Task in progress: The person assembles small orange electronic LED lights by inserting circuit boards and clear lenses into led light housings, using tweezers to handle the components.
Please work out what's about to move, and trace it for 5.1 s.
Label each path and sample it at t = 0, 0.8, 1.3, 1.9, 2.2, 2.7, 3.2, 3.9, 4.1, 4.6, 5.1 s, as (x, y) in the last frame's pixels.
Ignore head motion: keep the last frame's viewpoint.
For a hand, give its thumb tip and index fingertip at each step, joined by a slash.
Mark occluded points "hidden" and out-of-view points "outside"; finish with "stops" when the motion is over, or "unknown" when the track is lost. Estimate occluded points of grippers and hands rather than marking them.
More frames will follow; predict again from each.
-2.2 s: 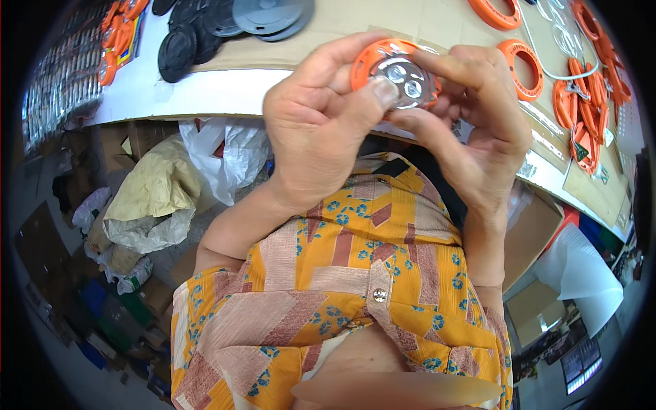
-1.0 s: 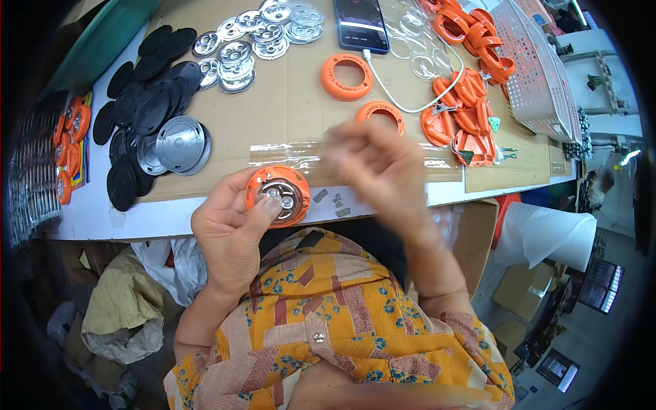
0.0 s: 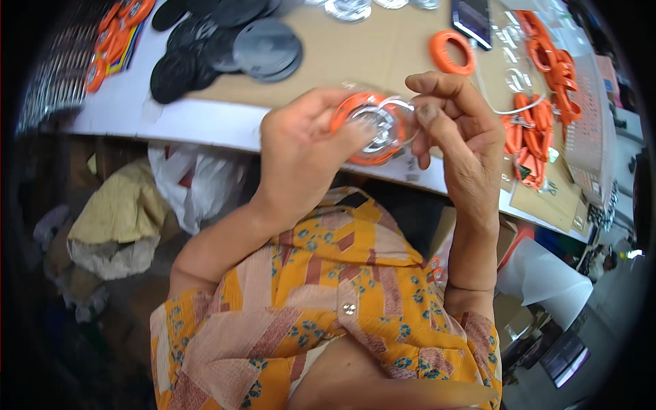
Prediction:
orange LED light base with silver reflector: (369, 128) (360, 126) (364, 128) (364, 126) (363, 125) (358, 123) (363, 130) (360, 133) (366, 130) (372, 142) (405, 118)
clear round plastic lens: (396, 121) (370, 131) (374, 129) (372, 127) (370, 126) (368, 125) (369, 134) (362, 136) (367, 134) (374, 142) (408, 113)
orange ring cover with black lettering: (468, 106) (468, 106) (468, 106) (468, 106) (468, 106) (468, 106) (468, 106) (468, 106) (471, 112) (461, 141) (479, 131)
left hand: (360, 129)/(362, 98) (363, 122)/(364, 100) (345, 117)/(366, 100) (344, 115)/(365, 103) (340, 107)/(364, 102) (360, 127)/(363, 100) (367, 138)/(364, 101) (364, 136)/(360, 102) (366, 133)/(364, 100) (372, 137)/(377, 114) (409, 104)/(409, 103)
right hand: (427, 103)/(413, 93) (374, 158)/(388, 103) (373, 157)/(384, 107) (369, 157)/(380, 102) (374, 150)/(378, 102) (373, 151)/(378, 101) (375, 161)/(389, 108) (455, 136)/(468, 118) (461, 135)/(477, 123) (443, 158)/(470, 132) (465, 142)/(492, 105)

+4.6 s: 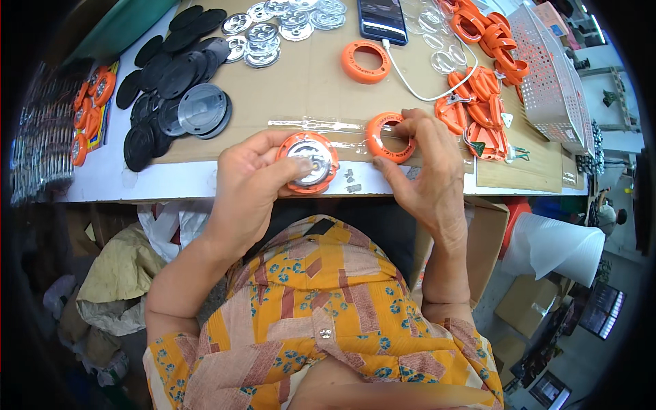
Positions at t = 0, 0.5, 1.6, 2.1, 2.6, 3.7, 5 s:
orange LED light base with silver reflector: (308, 163) (330, 133) (344, 124) (340, 124) (335, 130) (349, 121) (347, 136)
clear round plastic lens: (310, 163) (331, 128) (350, 118) (346, 116) hidden hidden hidden
orange ring cover with black lettering: (392, 137) (385, 132) (338, 133) (324, 135) (318, 144) (317, 145) (304, 165)
left hand: (303, 159)/(308, 137) (325, 119)/(332, 119) (288, 59)/(346, 92) (280, 55)/(349, 95) (298, 72)/(352, 94) (303, 63)/(357, 82) (338, 92)/(361, 115)
right hand: (387, 159)/(404, 126) (393, 137)/(414, 92) (362, 133)/(383, 73) (335, 123)/(376, 78) (351, 139)/(365, 78) (354, 140)/(369, 82) (346, 158)/(354, 105)

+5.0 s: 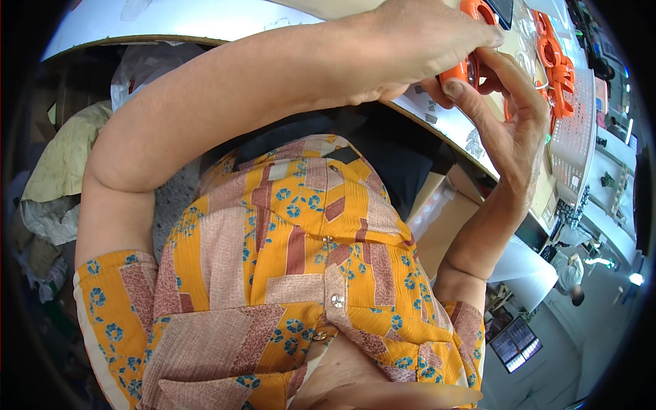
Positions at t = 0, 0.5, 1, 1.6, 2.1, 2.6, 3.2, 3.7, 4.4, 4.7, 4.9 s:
orange LED light base with silver reflector: (458, 68) (472, 44) (471, 20) (407, 88) (351, 177) (349, 189) (346, 185) (343, 188) (324, 169) (319, 173) (318, 176)
clear round plastic lens: hidden (482, 38) (478, 11) (401, 89) (345, 192) (348, 204) (347, 200) (336, 191) (321, 180) (316, 181) (315, 184)
orange ring cover with black lettering: (460, 68) (472, 44) (470, 20) (408, 87) (351, 175) (349, 187) (346, 183) (343, 187) (325, 167) (319, 172) (318, 175)
left hand: (493, 30)/(482, 60) (489, 9)/(485, 25) outside/(475, 5) (405, 45)/(408, 33) (325, 184)/(352, 126) (326, 207)/(353, 147) (326, 207)/(351, 151) (322, 207)/(346, 160) (313, 155)/(327, 131) (313, 161)/(321, 133) (314, 163)/(318, 138)
right hand: (444, 87)/(470, 46) (468, 82)/(500, 38) (460, 93)/(486, 53) (413, 128)/(421, 90) (361, 224)/(376, 181) (361, 224)/(376, 170) (360, 211)/(378, 164) (357, 218)/(372, 178) (337, 196)/(354, 163) (339, 192)/(346, 153) (336, 189)/(341, 158)

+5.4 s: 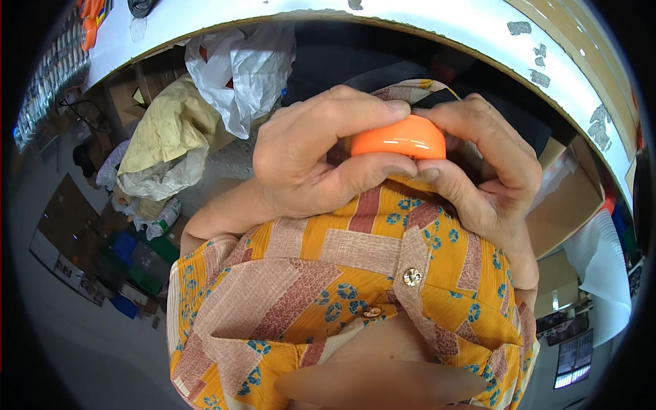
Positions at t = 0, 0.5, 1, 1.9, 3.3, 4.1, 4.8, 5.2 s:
orange LED light base with silver reflector: (400, 141) (400, 164) (401, 166) (408, 154) (422, 209) (438, 154) (436, 143) (432, 147)
clear round plastic lens: hidden hidden hidden hidden hidden (441, 168) (437, 155) (436, 167)
orange ring cover with black lettering: (400, 139) (400, 164) (401, 165) (408, 151) (422, 209) (438, 152) (436, 140) (432, 145)
left hand: (400, 176)/(392, 103) (399, 205)/(407, 126) (400, 210)/(406, 125) (398, 202)/(408, 121) (403, 237)/(411, 190) (421, 179)/(427, 131) (427, 167)/(430, 131) (414, 167)/(417, 124)
right hand: (413, 171)/(429, 114) (404, 205)/(427, 139) (407, 204)/(428, 147) (419, 200)/(440, 148) (421, 240)/(438, 195) (478, 151)/(468, 130) (470, 146)/(467, 128) (456, 171)/(464, 131)

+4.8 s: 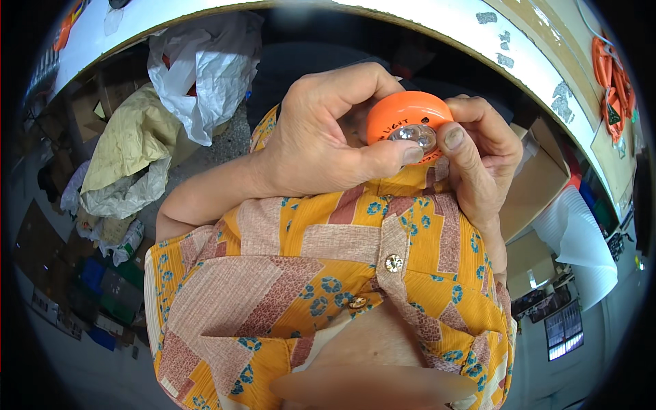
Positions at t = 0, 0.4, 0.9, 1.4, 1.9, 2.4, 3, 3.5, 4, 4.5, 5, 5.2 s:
orange LED light base with silver reflector: (410, 129) (408, 133) (427, 159) (420, 152) (429, 241) (437, 142) (407, 195) (440, 136) (421, 223) (447, 168) (444, 199) (461, 166)
clear round plastic lens: (412, 140) (413, 151) (424, 179) hidden hidden hidden hidden (445, 154) (446, 165) (448, 177) (461, 181) (466, 183)
orange ring cover with black lettering: (410, 127) (408, 131) (427, 157) (420, 150) (429, 241) (438, 140) (407, 194) (440, 134) (421, 223) (447, 167) (444, 198) (462, 163)
left hand: (402, 154)/(403, 119) (391, 153)/(393, 112) (409, 190)/(415, 140) (401, 175)/(414, 129) (408, 256)/(413, 226) (425, 152)/(436, 123) (402, 214)/(406, 194) (427, 152)/(438, 125) (409, 239)/(421, 213) (442, 166)/(446, 151) (430, 227)/(443, 193) (446, 189)/(460, 150)
right hand: (444, 129)/(439, 114) (433, 152)/(437, 116) (454, 175)/(445, 140) (439, 167)/(442, 133) (429, 263)/(440, 230) (452, 162)/(455, 134) (418, 214)/(428, 188) (469, 142)/(464, 121) (428, 239)/(441, 208) (483, 155)/(469, 136) (462, 208)/(456, 177) (496, 169)/(473, 139)

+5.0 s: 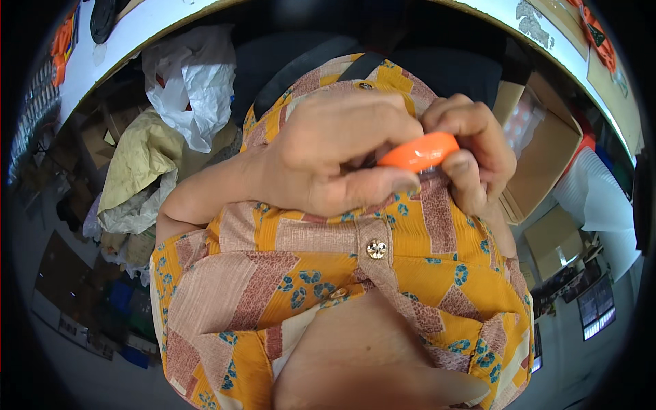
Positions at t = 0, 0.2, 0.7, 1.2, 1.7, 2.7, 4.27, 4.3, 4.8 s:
orange LED light base with silver reflector: (418, 155) (430, 114) (418, 106) (414, 103) (403, 122) (394, 88) (396, 35) (397, 23) outside
clear round plastic lens: (435, 132) (441, 132) hidden hidden hidden (395, 103) (384, 48) (386, 35) outside
orange ring cover with black lettering: (418, 153) (430, 111) (418, 106) (414, 103) (403, 122) (394, 85) (396, 34) (398, 22) outside
left hand: (407, 188)/(414, 146) (414, 140)/(419, 94) (360, 132)/(383, 124) (363, 127)/(368, 115) (381, 131)/(392, 97) (400, 91)/(390, 77) (389, 48)/(384, 5) (387, 26)/outside outside
right hand: (442, 161)/(431, 130) (472, 109)/(443, 87) (428, 131)/(461, 126) (425, 123)/(455, 120) (406, 146)/(428, 111) (417, 92)/(416, 79) (589, 73)/(592, 65) (607, 79)/(611, 75) unknown

